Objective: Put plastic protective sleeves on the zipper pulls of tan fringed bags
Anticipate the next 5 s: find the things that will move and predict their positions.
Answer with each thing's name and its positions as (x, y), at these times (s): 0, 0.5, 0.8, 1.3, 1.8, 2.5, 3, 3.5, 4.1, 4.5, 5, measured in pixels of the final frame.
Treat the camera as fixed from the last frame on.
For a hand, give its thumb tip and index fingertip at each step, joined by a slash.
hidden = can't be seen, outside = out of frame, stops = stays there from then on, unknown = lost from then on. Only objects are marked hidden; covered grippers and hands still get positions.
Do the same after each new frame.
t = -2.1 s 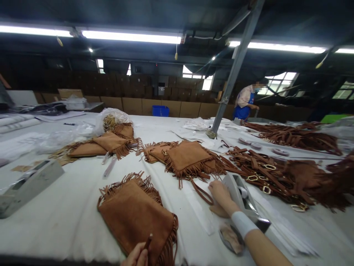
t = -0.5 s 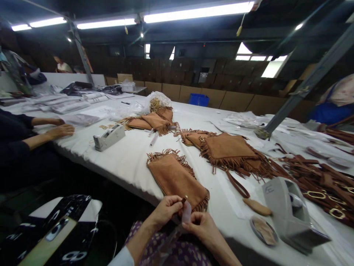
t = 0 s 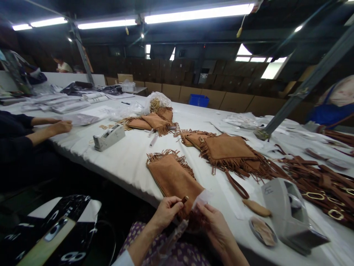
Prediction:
small clear plastic sleeve: (201, 199) (198, 195) (196, 194) (192, 202) (164, 228) (163, 234) (165, 227) (165, 227) (167, 229) (169, 224) (166, 225)
left hand: (185, 202)/(185, 207) (185, 205)/(187, 207) (185, 204)/(187, 208) (183, 208)/(178, 200) (155, 203)/(164, 224) (170, 227)/(171, 227) (173, 213)/(172, 216) (173, 223)/(173, 219) (176, 212)/(174, 218) (174, 210)/(172, 216) (173, 214)/(174, 224)
right hand: (195, 203)/(193, 204) (195, 194)/(193, 195) (191, 196)/(187, 196) (181, 205)/(180, 211) (173, 220)/(167, 216) (181, 224)/(176, 210) (181, 220)/(179, 225) (175, 217)/(176, 232) (181, 218)/(176, 232) (176, 215)/(173, 233) (175, 213)/(175, 230)

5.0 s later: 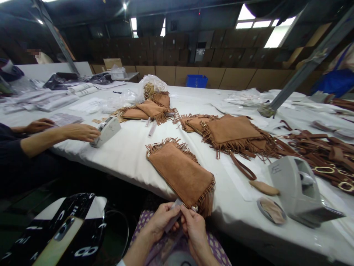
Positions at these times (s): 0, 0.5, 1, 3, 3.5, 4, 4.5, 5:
small clear plastic sleeve: (174, 215) (180, 210) (178, 211) hidden hidden (178, 211) (177, 210) (175, 210)
left hand: (180, 204)/(182, 213) (179, 209)/(184, 205) (172, 222)/(181, 207) unknown
right hand: (182, 203)/(184, 219) (182, 203)/(184, 219) (180, 204)/(181, 220) (344, 207)/(341, 212) (339, 228)/(330, 232) (284, 234)/(282, 237) (179, 210)/(182, 221) (177, 205)/(184, 220)

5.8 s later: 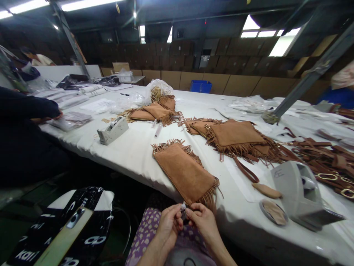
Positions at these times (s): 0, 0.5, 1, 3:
tan fringed bag: (185, 172) (185, 172) (184, 172) (67, 121)
small clear plastic sleeve: (183, 210) (181, 207) (181, 205) (165, 130)
left hand: (181, 204)/(182, 207) (181, 202)/(182, 206) (180, 203)/(180, 206) (157, 144)/(153, 139)
right hand: (186, 207)/(190, 209) (192, 209)/(195, 209) (188, 211)/(191, 193) (213, 186)/(210, 186)

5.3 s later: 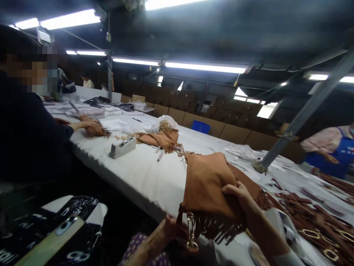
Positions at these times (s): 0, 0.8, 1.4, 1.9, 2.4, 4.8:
tan fringed bag: (211, 191) (187, 193) (189, 194) (186, 195) (187, 194) (189, 193)
left hand: (169, 211)/(188, 227) (170, 232)/(170, 241) (176, 224)/(179, 232) (179, 233)/(177, 236) (180, 230)/(179, 236) (229, 238)/(229, 240)
right hand: (223, 188)/(221, 179) (195, 195)/(196, 191) (233, 237)/(231, 235) outside (256, 250)/(259, 258) (264, 224)/(262, 227)

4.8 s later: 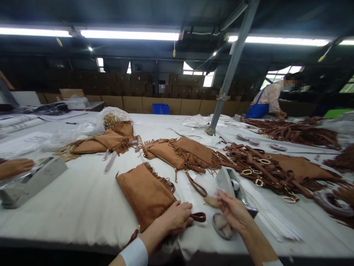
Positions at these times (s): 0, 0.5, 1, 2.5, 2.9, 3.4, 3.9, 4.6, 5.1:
tan fringed bag: (147, 194) (146, 196) (141, 204) (139, 200) (139, 202) (139, 201) (140, 200) stops
long clear plastic sleeve: (214, 191) (187, 210) (173, 216) (164, 222) (157, 229) outside outside outside outside
left hand: (193, 222)/(193, 223) (159, 209)/(161, 211) (150, 234)/(156, 242) (148, 259)/(152, 246) (142, 256)/(147, 259) (105, 254)/outside outside outside (123, 258)/(126, 264)
right hand: (216, 192)/(216, 194) (185, 212)/(185, 211) (172, 217)/(172, 217) (150, 237)/(150, 234) (139, 257)/(141, 259) outside/(124, 265) (140, 244)/(129, 239) (125, 238)/(130, 236) (128, 238)/(132, 234)

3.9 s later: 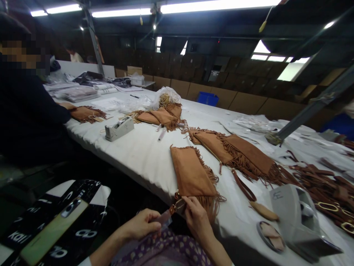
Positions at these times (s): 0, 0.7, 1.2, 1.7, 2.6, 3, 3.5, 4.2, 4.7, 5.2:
long clear plastic sleeve: (160, 223) (162, 222) (163, 222) (168, 220) (178, 212) (178, 221) (180, 215) (170, 225) (162, 217) (163, 219)
left hand: (162, 226)/(162, 230) (172, 216)/(172, 218) (179, 207)/(177, 212) (183, 199)/(181, 205) (184, 195)/(183, 202) (184, 194)/(183, 202) (187, 215)/(183, 213) (184, 200)/(179, 206) (180, 189)/(174, 194) (174, 193)/(175, 202)
right hand: (189, 206)/(180, 197) (182, 196)/(182, 196) (182, 197)/(181, 196) (184, 199)/(181, 200) (187, 203)/(183, 193) (188, 203)/(188, 184) (192, 201)/(192, 184) (190, 202)/(185, 192) (187, 196)/(182, 205) (175, 195)/(176, 201)

